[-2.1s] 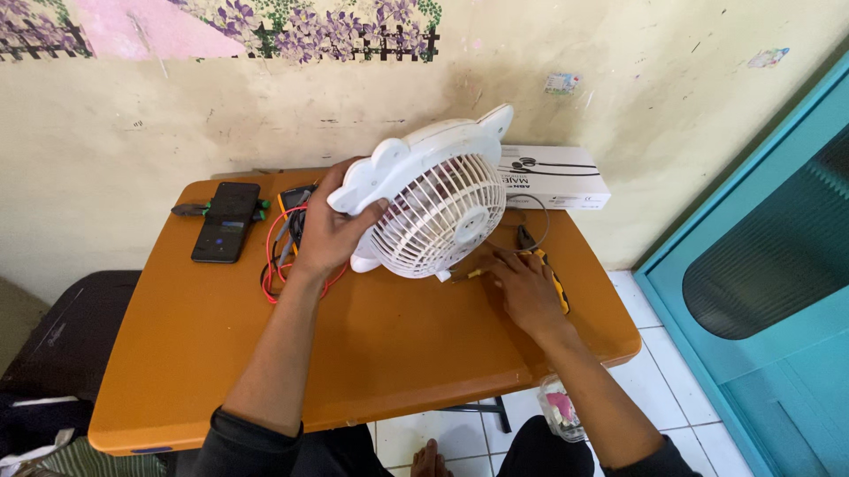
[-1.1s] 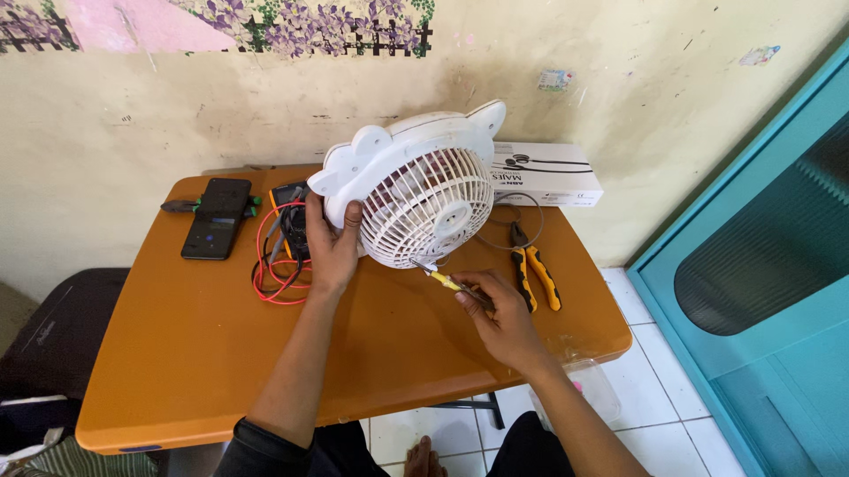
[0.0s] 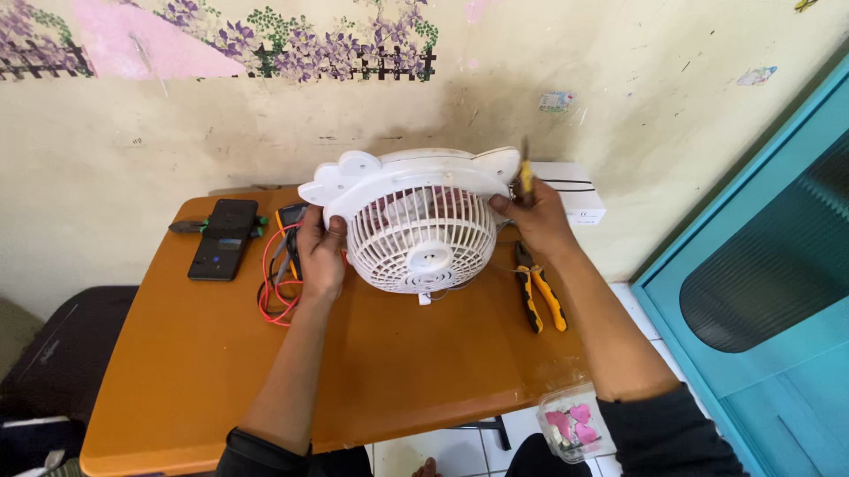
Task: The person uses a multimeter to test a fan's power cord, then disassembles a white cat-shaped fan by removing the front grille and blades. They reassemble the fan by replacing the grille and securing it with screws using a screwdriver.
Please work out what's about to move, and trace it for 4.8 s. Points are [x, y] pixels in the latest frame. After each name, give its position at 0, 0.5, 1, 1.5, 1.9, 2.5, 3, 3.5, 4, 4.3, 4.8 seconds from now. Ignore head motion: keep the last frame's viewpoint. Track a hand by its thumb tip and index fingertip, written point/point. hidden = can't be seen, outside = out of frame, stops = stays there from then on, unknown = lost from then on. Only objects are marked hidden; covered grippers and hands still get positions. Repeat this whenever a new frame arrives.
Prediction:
white fan body with rear cage and blades: [419, 225] [416, 214] [418, 196] [384, 183] [419, 193] [432, 210] [429, 214] [428, 214] [422, 216] [424, 214] [440, 226]
cat-face front cover with pink grille: [415, 154] [416, 141] [417, 134] [417, 128] [417, 123] [430, 143] [431, 144] [428, 141] [410, 126] hidden hidden
yellow screwdriver with clear handle: [525, 179] [512, 205] [529, 187] [488, 169] [504, 188] [526, 209] [526, 215] [532, 217] [525, 210] [517, 211] [541, 258]
left hand: [339, 212]/[335, 190] [332, 213]/[334, 189] [328, 191]/[329, 171] [292, 196]/[296, 184] [347, 195]/[337, 179] [351, 212]/[343, 188] [355, 226]/[345, 196] [353, 231]/[337, 201] [349, 238]/[329, 210] [348, 238]/[336, 212] [353, 276]/[343, 260]
right hand: [492, 200]/[497, 174] [495, 207]/[490, 221] [507, 196]/[492, 199] [470, 178]/[455, 182] [481, 197]/[472, 186] [501, 217]/[494, 197] [498, 221]/[495, 200] [502, 218]/[500, 195] [513, 216]/[511, 197] [504, 212]/[497, 199] [529, 271]/[525, 260]

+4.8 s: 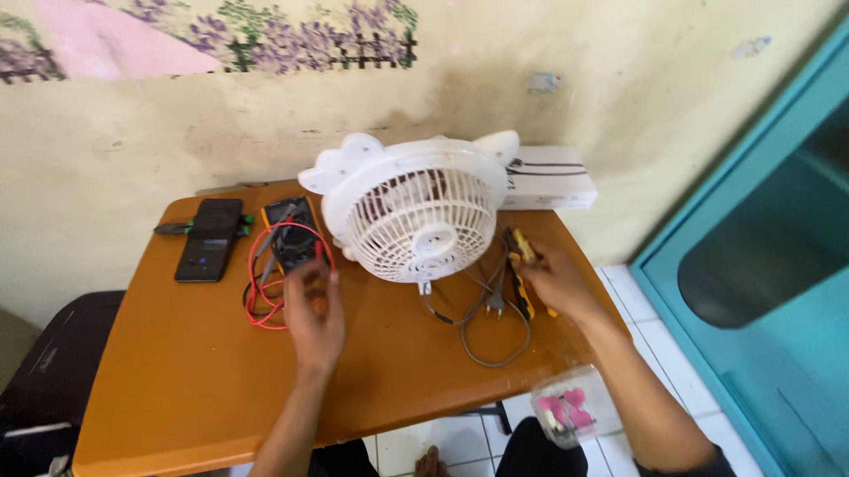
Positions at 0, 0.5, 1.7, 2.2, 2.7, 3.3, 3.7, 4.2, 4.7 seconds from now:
yellow screwdriver with clear handle: [525, 249] [613, 384] [597, 403] [620, 399] [623, 398] [594, 351] [476, 295] [498, 258] [507, 232]
left hand: [334, 278]/[323, 262] [549, 399]/[558, 386] [553, 424]/[563, 412] [561, 410]/[572, 397] [567, 416]/[576, 395] [497, 341]/[505, 330] [413, 298]/[423, 311] [328, 229]/[313, 214] [350, 266]/[350, 265]
right hand: [513, 262]/[510, 252] [622, 381]/[638, 363] [600, 407]/[608, 379] [646, 398]/[653, 376] [656, 398]/[659, 375] [602, 325]/[590, 310] [453, 295]/[447, 291] [444, 272]/[487, 231] [484, 235]/[497, 192]

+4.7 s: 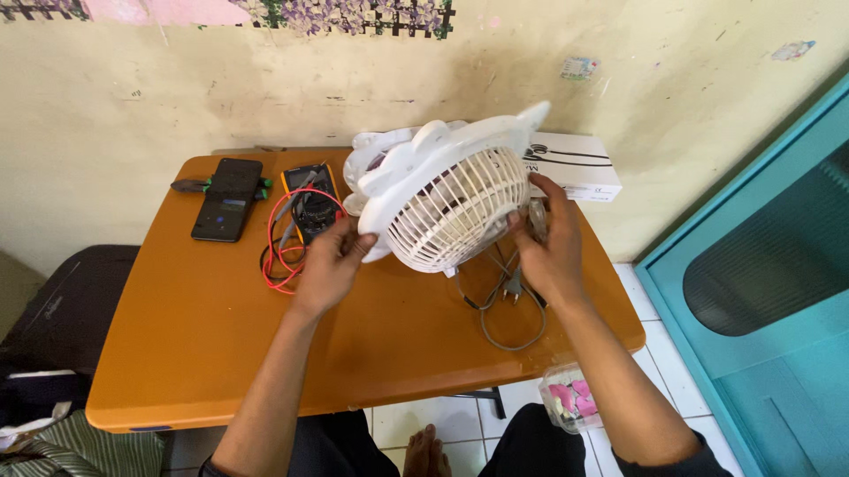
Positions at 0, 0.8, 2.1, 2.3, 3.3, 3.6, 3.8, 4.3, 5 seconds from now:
white fan body with rear cage and blades: [451, 196] [504, 204] [500, 203] [500, 203] [500, 203] [500, 203] [501, 206] [554, 188] [548, 195]
cat-face front cover with pink grille: [378, 152] [378, 152] [399, 172] [395, 172] [318, 159] [321, 190] [306, 183] [331, 179] [318, 203]
yellow screwdriver with clear handle: [537, 217] hidden [400, 245] [397, 243] [386, 274] [407, 291] [551, 282] [549, 261] [596, 288]
left hand: [374, 236]/[373, 236] [480, 300]/[462, 293] [363, 232]/[371, 239] [351, 230]/[362, 238] [260, 182]/[286, 181] [260, 223]/[277, 210] [264, 236]/[274, 221] [291, 251]/[293, 233] [266, 269]/[274, 248]
right hand: [513, 218]/[531, 176] [571, 168]/[565, 155] [416, 190]/[411, 199] [415, 191]/[409, 198] [399, 216]/[387, 226] [375, 293]/[405, 306] [489, 262]/[532, 255] [522, 251]/[541, 245] [592, 249]/[583, 251]

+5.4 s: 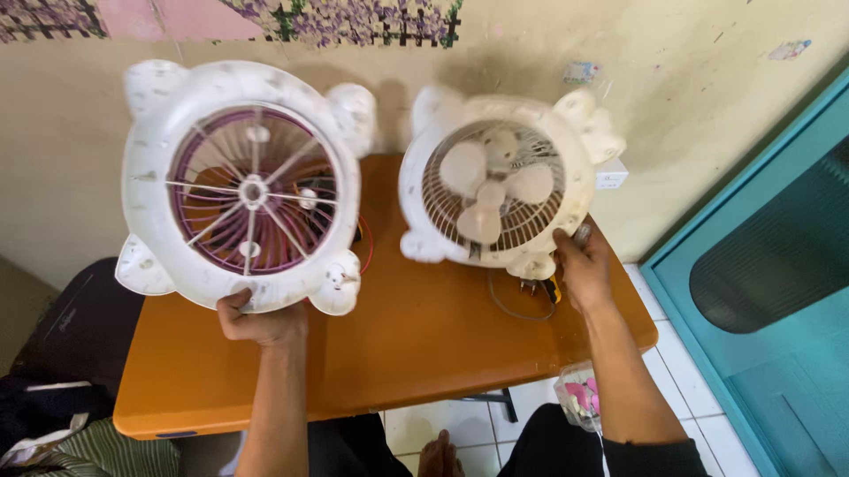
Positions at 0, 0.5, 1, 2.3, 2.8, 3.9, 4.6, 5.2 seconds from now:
white fan body with rear cage and blades: [496, 183] [486, 202] [463, 200] [463, 200] [463, 200] [463, 200] [463, 200] [459, 191]
cat-face front cover with pink grille: [245, 188] [302, 175] [486, 265] [434, 270] [463, 212] [464, 207] [461, 205] [454, 199]
yellow screwdriver with clear handle: [578, 238] [546, 240] hidden hidden [583, 242] [578, 210] [577, 206] [560, 242]
left hand: [238, 290]/[228, 241] [273, 288]/[265, 233] [386, 253]/[403, 251] [475, 234]/[477, 234] [318, 243]/[361, 236] [387, 242]/[361, 219] [389, 237]/[378, 234] [375, 234]/[374, 229]
right hand: [557, 232]/[564, 208] [524, 232]/[527, 220] [580, 234]/[569, 224] [508, 224]/[494, 235] [563, 194]/[542, 207] [527, 190]/[567, 171] [528, 186]/[575, 160] [531, 231]/[527, 213]

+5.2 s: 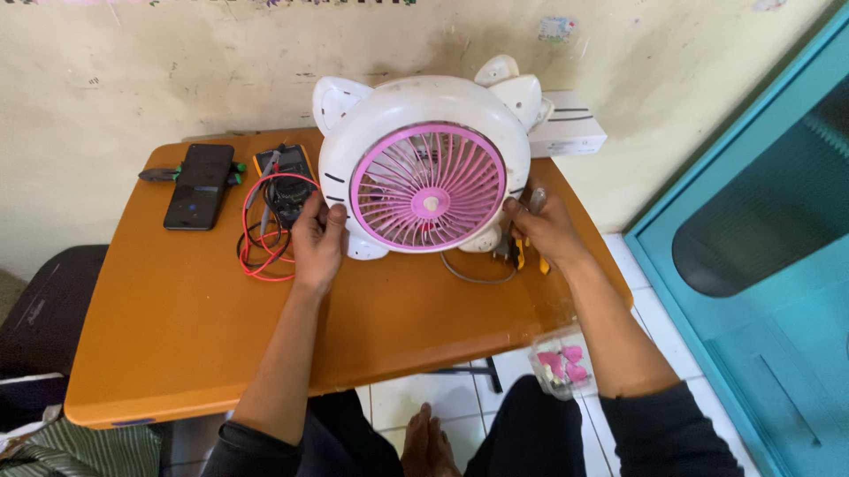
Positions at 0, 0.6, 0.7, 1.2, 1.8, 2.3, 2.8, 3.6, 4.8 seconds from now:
white fan body with rear cage and blades: [427, 159] [430, 168] [429, 163] [433, 167] [433, 163] [451, 165] [479, 174] [452, 177] [456, 192]
cat-face front cover with pink grille: [426, 170] [429, 173] [427, 169] [429, 170] [420, 171] [416, 175] [411, 155] [377, 151] [362, 196]
yellow screwdriver with clear handle: [539, 212] [539, 217] [538, 210] [541, 216] [509, 236] [548, 201] [495, 231] [567, 135] [499, 115]
left hand: [343, 210]/[343, 205] [349, 219]/[351, 217] [342, 207]/[346, 199] [344, 196]/[343, 192] [337, 187]/[345, 180] [329, 175]/[321, 166] [495, 217]/[432, 155] [390, 177]/[386, 136] [484, 68]/[523, 32]
right hand: [508, 201]/[504, 182] [507, 202]/[505, 198] [509, 202]/[507, 201] [508, 204]/[505, 194] [484, 263]/[492, 224] [499, 214]/[510, 193] [453, 228]/[484, 217] [513, 135]/[537, 95] [482, 113]/[485, 73]

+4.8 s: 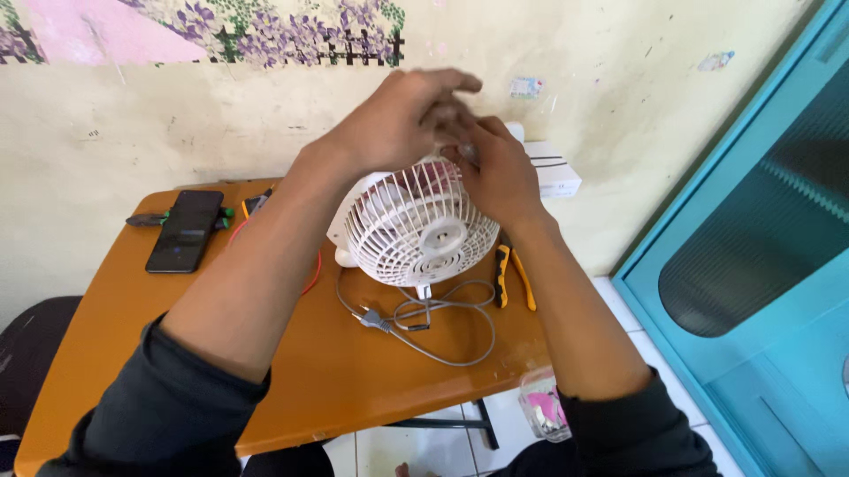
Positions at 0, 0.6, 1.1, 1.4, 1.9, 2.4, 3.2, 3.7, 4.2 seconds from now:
cat-face front cover with pink grille: [337, 228] [403, 175] [457, 132] [454, 129] [454, 132] [459, 129] stops
yellow screwdriver with clear handle: [467, 151] [469, 156] [517, 129] [525, 145] [503, 145] [504, 148] [487, 173] [490, 180] [485, 189]
left hand: [446, 107]/[479, 75] [441, 126]/[425, 114] [434, 144]/[426, 130] [434, 144]/[429, 128] [434, 157]/[429, 138] [439, 160]/[426, 146] [433, 169]/[428, 143] stops
right hand: [451, 149]/[452, 114] [447, 157]/[454, 123] [476, 135]/[476, 111] [581, 91]/[537, 123] [522, 120]/[518, 132] [511, 127]/[516, 139] [473, 160]/[500, 165] [479, 174]/[499, 172] [476, 183]/[488, 183]

